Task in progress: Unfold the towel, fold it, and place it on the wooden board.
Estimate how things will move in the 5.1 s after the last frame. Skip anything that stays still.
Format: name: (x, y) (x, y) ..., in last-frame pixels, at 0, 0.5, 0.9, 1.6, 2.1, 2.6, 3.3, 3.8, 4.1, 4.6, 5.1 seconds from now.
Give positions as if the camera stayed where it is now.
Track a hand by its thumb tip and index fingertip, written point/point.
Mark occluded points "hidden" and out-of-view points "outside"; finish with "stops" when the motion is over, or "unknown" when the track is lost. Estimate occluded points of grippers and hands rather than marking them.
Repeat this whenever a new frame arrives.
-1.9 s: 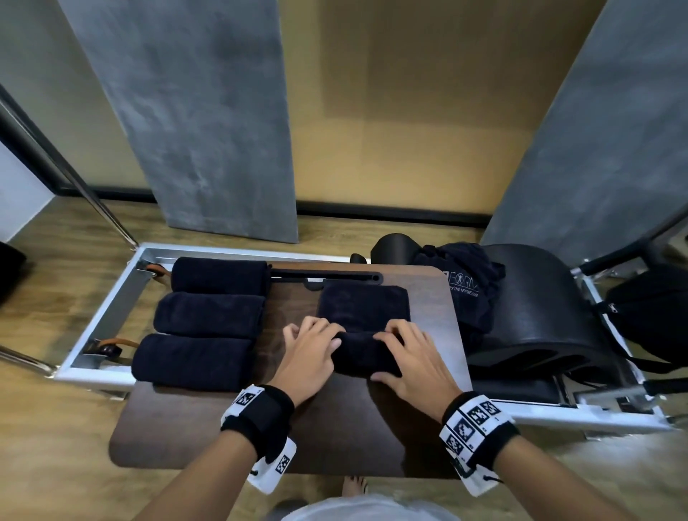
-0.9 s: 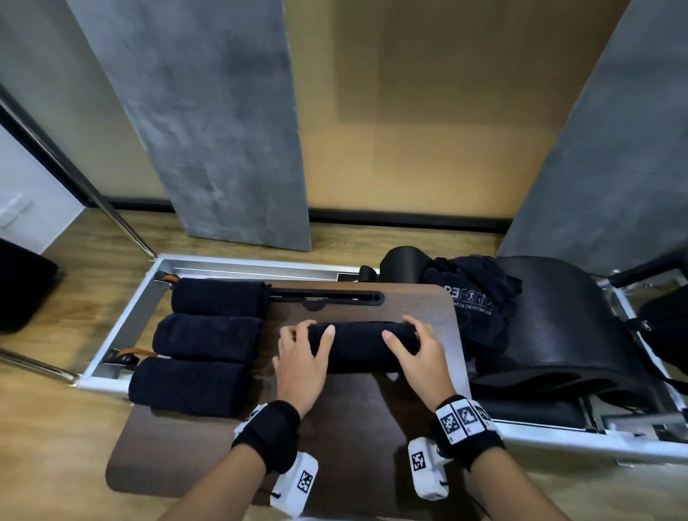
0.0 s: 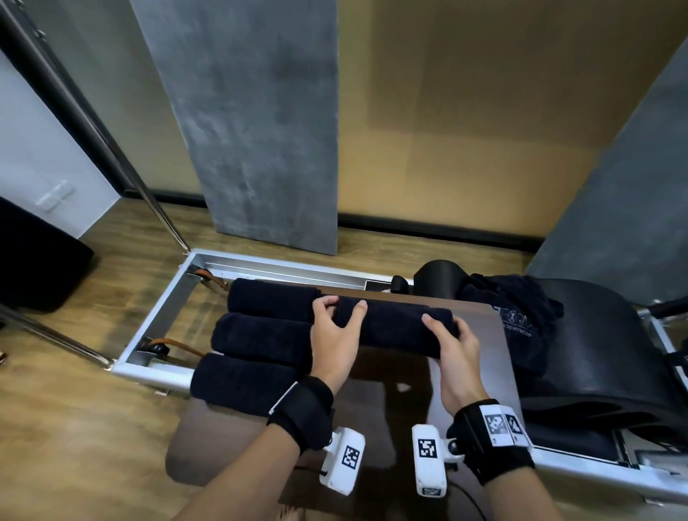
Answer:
dark navy towel: (392, 327) (276, 306) (279, 309) (269, 302) stops
dark navy towel: (520, 328) (520, 328) (520, 328) (520, 328) (520, 328) (520, 328) (520, 328) (515, 323) (516, 323) (621, 329) outside
left hand: (357, 301)/(338, 297) (235, 274)/(232, 281) (223, 287)/(238, 286) (251, 290)/(260, 301) (508, 457)/(500, 464) outside (629, 374)/(624, 375) (520, 330)/(499, 330) (519, 332)/(507, 329) (655, 300)/(656, 281) outside
right hand: (422, 318)/(427, 312) (301, 297)/(303, 295) (300, 303)/(314, 303) (352, 336)/(352, 334) (527, 479)/(506, 472) outside (681, 398)/(665, 395) (627, 363)/(618, 364) (614, 354)/(604, 357) (629, 317)/(622, 298) outside

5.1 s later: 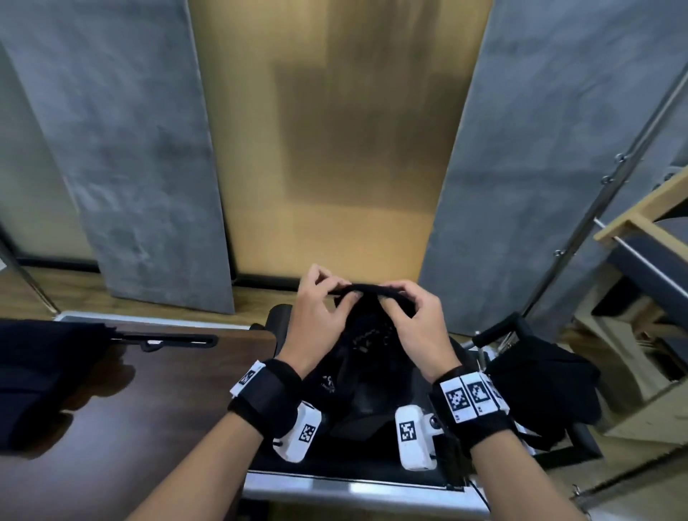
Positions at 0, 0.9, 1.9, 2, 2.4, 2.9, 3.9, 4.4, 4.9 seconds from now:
dark navy towel: (363, 360) outside outside outside (52, 506) (156, 428) (141, 436) (135, 462) (130, 436)
left hand: (356, 292)/(351, 293) (186, 456)/(169, 465) outside outside outside (109, 327)/(109, 328) (98, 426)/(88, 440) (50, 504)/(39, 500) (114, 375)/(104, 378)
right hand: (383, 296)/(378, 292) (342, 436)/(315, 433) (159, 490)/(150, 504) (168, 470)/(151, 486) (213, 371)/(216, 370) (256, 332)/(256, 334) (206, 425)/(206, 423) (216, 513)/(218, 516) (192, 373)/(191, 381)

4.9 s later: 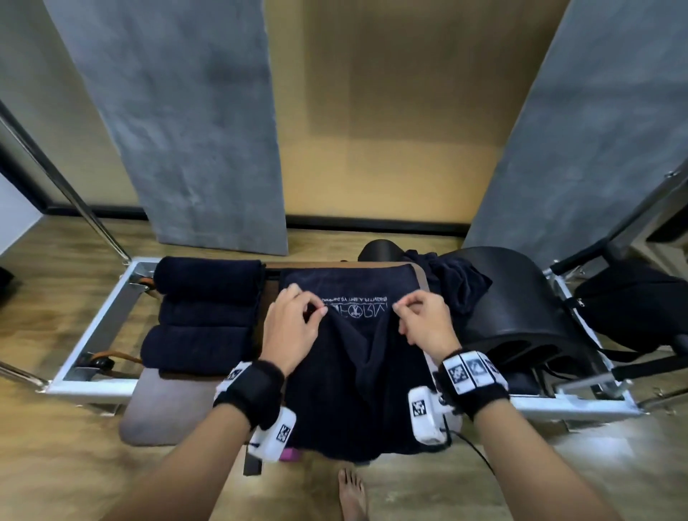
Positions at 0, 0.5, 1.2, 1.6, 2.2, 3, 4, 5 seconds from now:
dark navy towel: (358, 360) (357, 356) (352, 363) (357, 363) (352, 329) (355, 310) (361, 283) (361, 355)
left hand: (325, 306)/(322, 310) (308, 353)/(295, 353) (314, 405)/(303, 387) (303, 449)/(309, 424) (275, 337)/(281, 335) (292, 272)/(288, 277) (275, 247)/(272, 240) (224, 240)/(229, 246)
right hand: (397, 302)/(399, 309) (407, 353)/(416, 349) (419, 401)/(416, 386) (410, 443)/(408, 417) (443, 367)/(434, 359) (408, 266)/(411, 265) (453, 246)/(450, 243) (509, 248)/(512, 250)

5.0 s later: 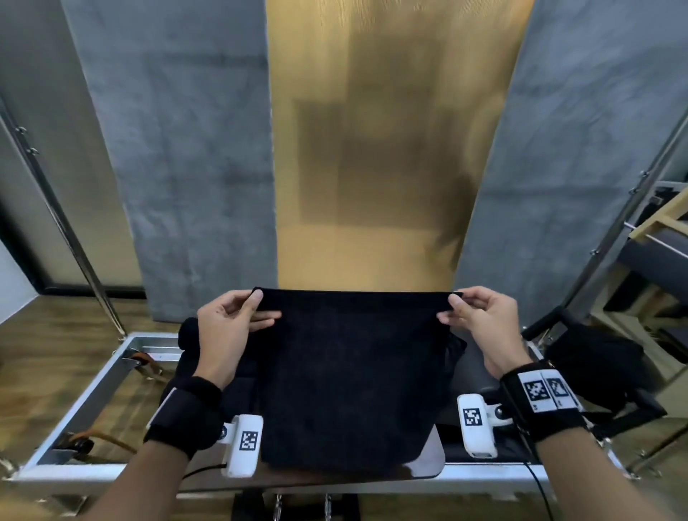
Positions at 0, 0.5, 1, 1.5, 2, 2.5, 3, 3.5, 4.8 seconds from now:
dark navy towel: (355, 378) (349, 337) (343, 408) (346, 409) (344, 410) (343, 411) (344, 407) (338, 407) (351, 383)
left hand: (258, 291)/(261, 296) (255, 349)/(266, 348) (288, 418)/(274, 444) (342, 393)/(335, 355) (339, 405)/(339, 358) (340, 406)/(338, 359) (329, 400)/(330, 378) (293, 499)/(309, 441) (324, 367)/(322, 366)
right hand: (453, 295)/(455, 296) (440, 355)/(436, 348) (423, 425)/(417, 427) (397, 360)/(386, 351) (392, 350)/(391, 340) (388, 332)/(396, 344) (393, 382)/(385, 377) (384, 500)/(372, 437) (394, 358)/(385, 353)

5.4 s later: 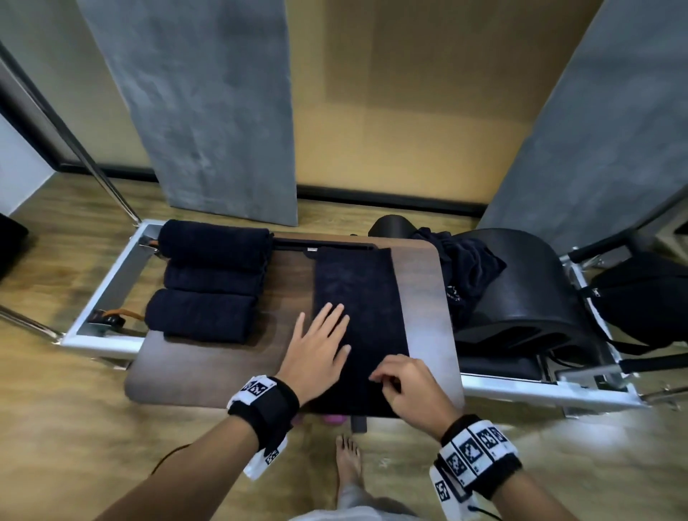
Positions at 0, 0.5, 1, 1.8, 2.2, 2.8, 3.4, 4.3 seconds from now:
dark navy towel: (358, 324) (356, 330) (353, 325) (353, 322) (353, 320) (350, 312) (351, 303) (353, 301)
left hand: (347, 350)/(346, 319) (314, 423)/(329, 397) (313, 381)/(312, 378) (322, 366)/(307, 361) (343, 368)/(334, 359) (334, 337)/(328, 344) (330, 316)/(334, 319) (333, 287)/(334, 289)
right hand: (387, 385)/(370, 383) (376, 436)/(360, 405) (374, 410)/(365, 392) (370, 402)/(371, 387) (380, 364)/(367, 359) (365, 362)/(362, 348) (354, 341)/(363, 316) (364, 317)/(358, 291)

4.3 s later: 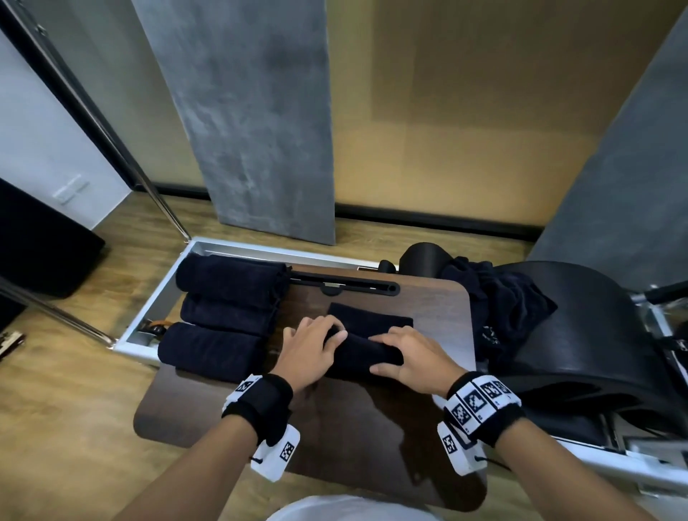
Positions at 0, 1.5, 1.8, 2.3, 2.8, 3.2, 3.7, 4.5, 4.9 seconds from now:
dark navy towel: (365, 344) (321, 307) (234, 313) (239, 315) (233, 312) stops
dark navy towel: (505, 306) (505, 306) (505, 306) (505, 306) (505, 306) (505, 306) (505, 306) (502, 292) (517, 285)
left hand: (340, 330)/(342, 332) (262, 273)/(254, 273) (169, 281)/(161, 282) (161, 295)/(189, 293) (166, 309)/(172, 322) (382, 400)/(383, 419) (569, 438)/(576, 456) (531, 308)/(519, 303) (547, 287)/(547, 287)
right hand: (371, 367)/(368, 335) (325, 286)/(329, 288) (239, 306)/(259, 289) (231, 311)/(255, 304) (294, 335)/(290, 339) (420, 427)/(413, 426) (596, 469)/(575, 465) (609, 336)/(600, 338) (610, 322)/(601, 323)

